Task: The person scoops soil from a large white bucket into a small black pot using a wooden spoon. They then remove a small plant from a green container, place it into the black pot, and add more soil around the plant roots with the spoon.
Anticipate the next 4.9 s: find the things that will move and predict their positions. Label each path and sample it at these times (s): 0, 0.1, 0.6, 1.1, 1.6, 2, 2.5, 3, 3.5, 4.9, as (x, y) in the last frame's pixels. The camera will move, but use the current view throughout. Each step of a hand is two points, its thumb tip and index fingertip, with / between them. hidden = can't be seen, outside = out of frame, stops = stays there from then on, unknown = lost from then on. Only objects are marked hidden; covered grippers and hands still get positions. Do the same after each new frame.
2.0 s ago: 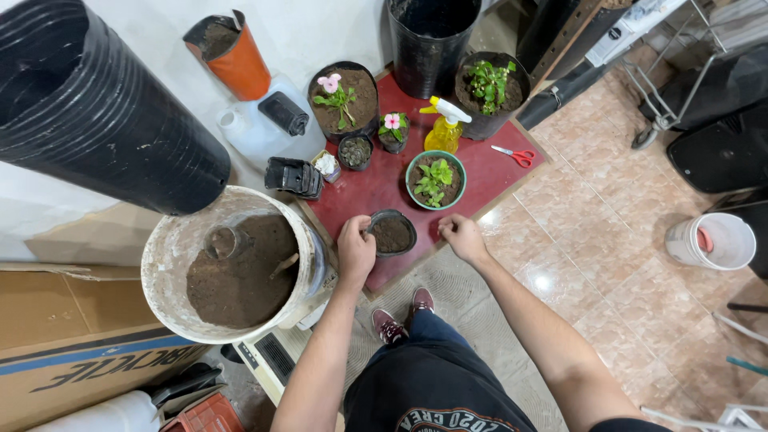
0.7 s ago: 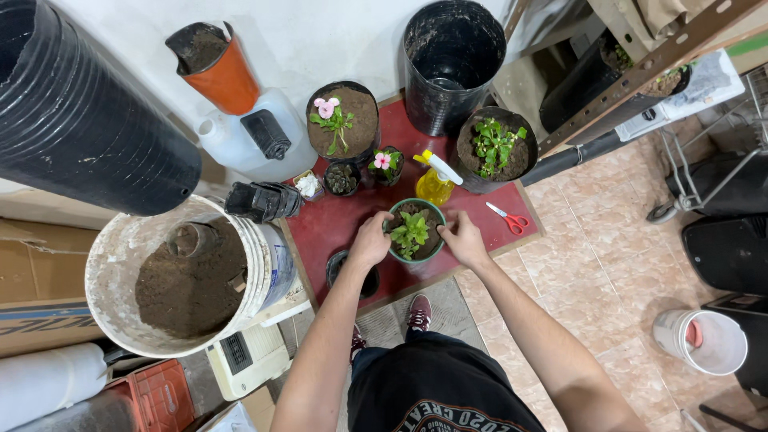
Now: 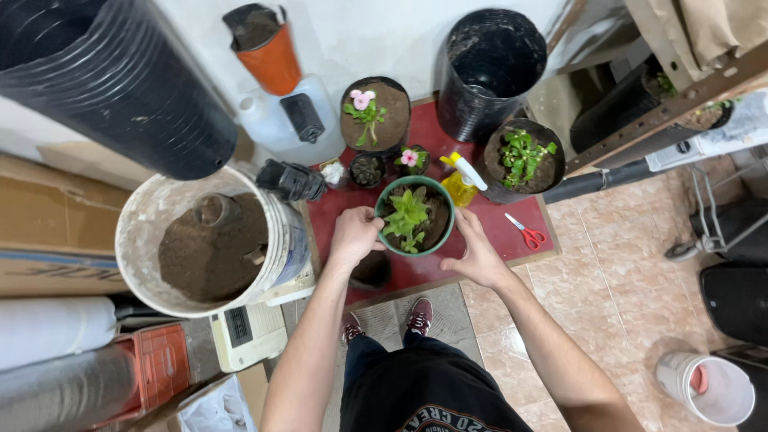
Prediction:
green plastic pot: (414, 216) (396, 212) (268, 231) (202, 247) (207, 239) (217, 243) (221, 241) (218, 247) (212, 253) (210, 243)
small leafy green plant with root ball: (408, 216) (388, 209) (246, 208) (173, 239) (180, 240) (194, 244) (190, 247) (199, 249) (195, 253) (191, 244)
left hand: (380, 222)/(384, 219) (359, 226)/(359, 219) (199, 242)/(216, 238) (112, 239)/(163, 221) (140, 228)/(182, 213) (171, 235)/(196, 226) (169, 234)/(195, 220) (199, 233)/(211, 222) (199, 237)/(214, 229) (197, 225)/(213, 219)
right hand: (434, 257)/(448, 203) (403, 275)/(427, 188) (272, 270)/(298, 175) (197, 294)/(200, 198) (208, 286)/(198, 194) (222, 283)/(199, 197) (233, 283)/(199, 201) (227, 291)/(197, 206) (223, 290)/(187, 212) (223, 281)/(187, 208)

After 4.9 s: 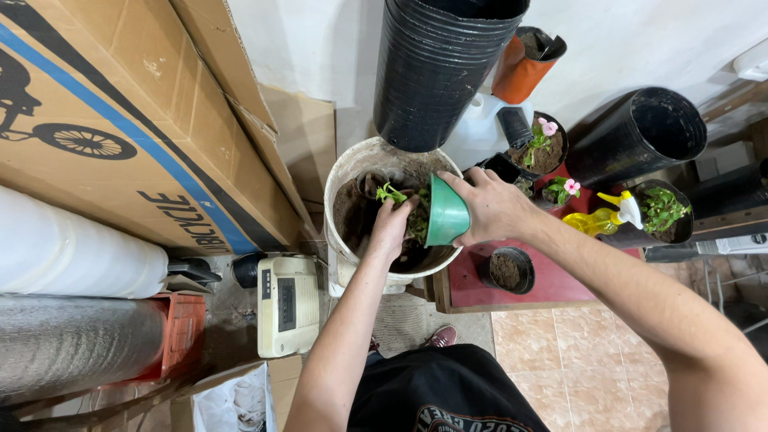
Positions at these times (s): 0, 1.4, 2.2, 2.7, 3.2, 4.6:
green plastic pot: (448, 211) (429, 215) (420, 213) (431, 211) (441, 212) (457, 203)
small leafy green plant with root ball: (410, 209) (392, 216) (376, 210) (390, 211) (401, 216) (409, 214)
left hand: (426, 193)/(410, 193) (405, 188)/(405, 196) (402, 188)/(414, 188) (410, 184)/(406, 197) (421, 184)/(401, 201) (402, 192)/(412, 197)
right hand: (456, 248)/(441, 174) (447, 247)/(418, 177) (439, 244)/(407, 179) (446, 241)/(419, 175) (451, 243)/(432, 175) (462, 241)/(442, 163)

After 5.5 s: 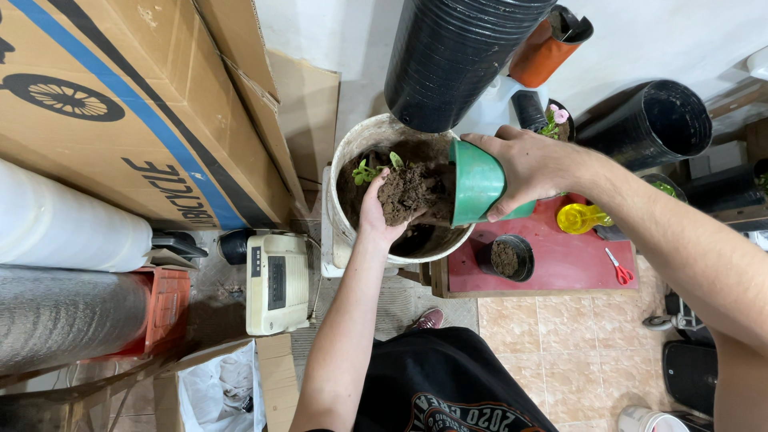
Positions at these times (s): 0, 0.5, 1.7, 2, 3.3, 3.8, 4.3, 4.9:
green plastic pot: (480, 184) (468, 189) (463, 175) (480, 173) (521, 157) (597, 236) (566, 248) (590, 256)
right hand: (486, 225)/(465, 138) (488, 226)/(455, 147) (485, 216)/(457, 143) (497, 216)/(485, 133) (507, 207)/(555, 128) (565, 255)/(632, 235) (537, 258)/(582, 258) (560, 230)/(593, 217)

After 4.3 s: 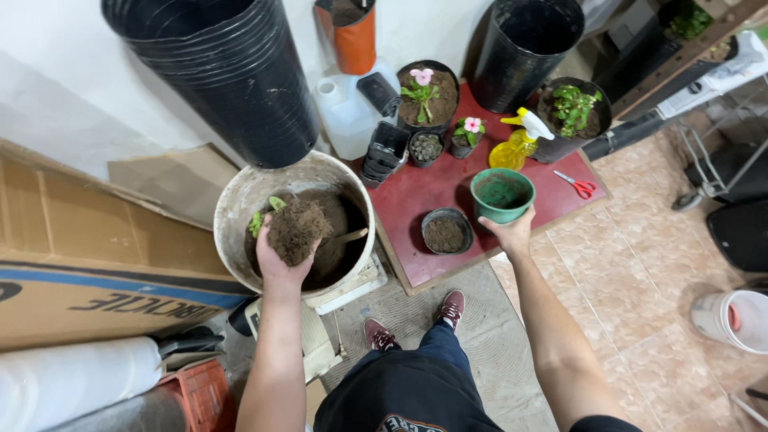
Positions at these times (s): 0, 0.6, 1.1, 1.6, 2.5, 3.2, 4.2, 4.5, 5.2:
small leafy green plant with root ball: (293, 228) (304, 226) (291, 224) (283, 212) (279, 204) (280, 195) (284, 196) (298, 199) (295, 193)
left hand: (266, 216)/(279, 208) (276, 212)/(294, 205) (274, 199)/(267, 202) (278, 198)/(258, 185) (301, 225)/(268, 187) (273, 230)/(238, 198) (300, 213)/(279, 197) (280, 216)/(271, 198) (298, 217)/(278, 201)
right hand: (478, 220)/(526, 198) (448, 200)/(471, 173) (299, 219)/(320, 196) (305, 223)/(305, 188) (298, 235)/(298, 187) (293, 228)/(298, 186) (298, 236)/(294, 197) (305, 228)/(306, 197) (299, 229)/(302, 192)

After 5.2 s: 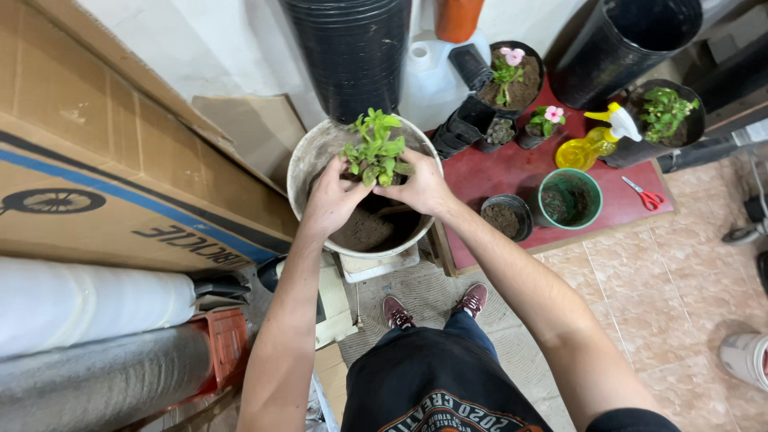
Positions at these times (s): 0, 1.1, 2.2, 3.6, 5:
small leafy green plant with root ball: (376, 152) (518, 200) (500, 215) (497, 214) (454, 140)
small black pot: (505, 218) (505, 218) (505, 218) (504, 223) (463, 173)
left hand: (380, 175)/(357, 157) (504, 221)/(496, 195) (500, 221)/(482, 205) (483, 221)/(468, 216) (423, 147)/(414, 146)
right hand: (372, 189)/(381, 152) (507, 228)/(521, 205) (509, 227)/(518, 224) (517, 231)/(526, 216) (494, 172)/(477, 145)

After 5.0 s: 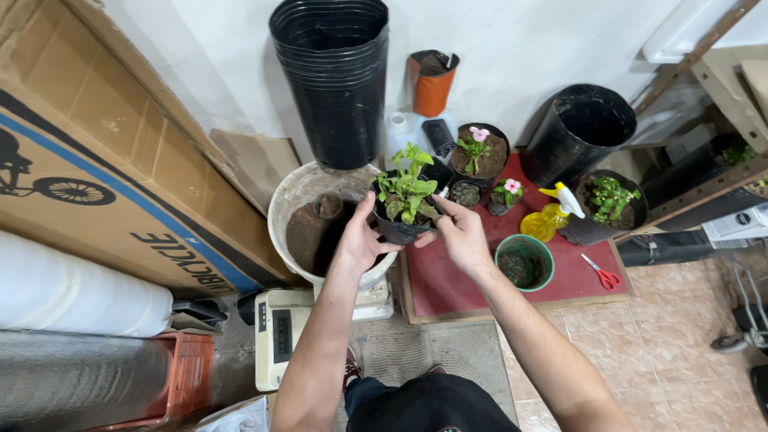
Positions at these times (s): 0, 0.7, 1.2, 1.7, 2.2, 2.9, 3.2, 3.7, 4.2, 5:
small leafy green plant with root ball: (407, 188) (312, 188) (313, 192) (313, 196) (314, 194) (308, 189) (313, 193) (327, 205) (334, 208) (331, 214)
small black pot: (406, 214) (311, 209) (314, 210) (315, 210) (315, 209) (309, 209) (314, 210) (323, 222) (329, 225) (329, 226)
wooden spoon: (367, 250) (367, 250) (412, 231) (407, 230) (367, 255) (364, 250) (386, 229) (384, 204) (375, 199) (388, 196)
left hand: (375, 188)/(377, 189) (277, 190)/(296, 195) (280, 197)/(304, 201) (280, 203)/(302, 201) (283, 201)/(302, 199) (274, 195)/(300, 198) (279, 199)/(299, 198) (288, 204)/(309, 206) (294, 206)/(316, 209) (295, 211)/(309, 207)
right hand: (438, 220)/(429, 197) (354, 215)/(358, 207) (370, 247)/(383, 240) (382, 229)/(388, 232) (377, 251)/(387, 258) (373, 247)/(400, 260) (401, 235)/(425, 255) (395, 214)/(411, 238) (390, 218)/(406, 234) (410, 228)/(419, 228)

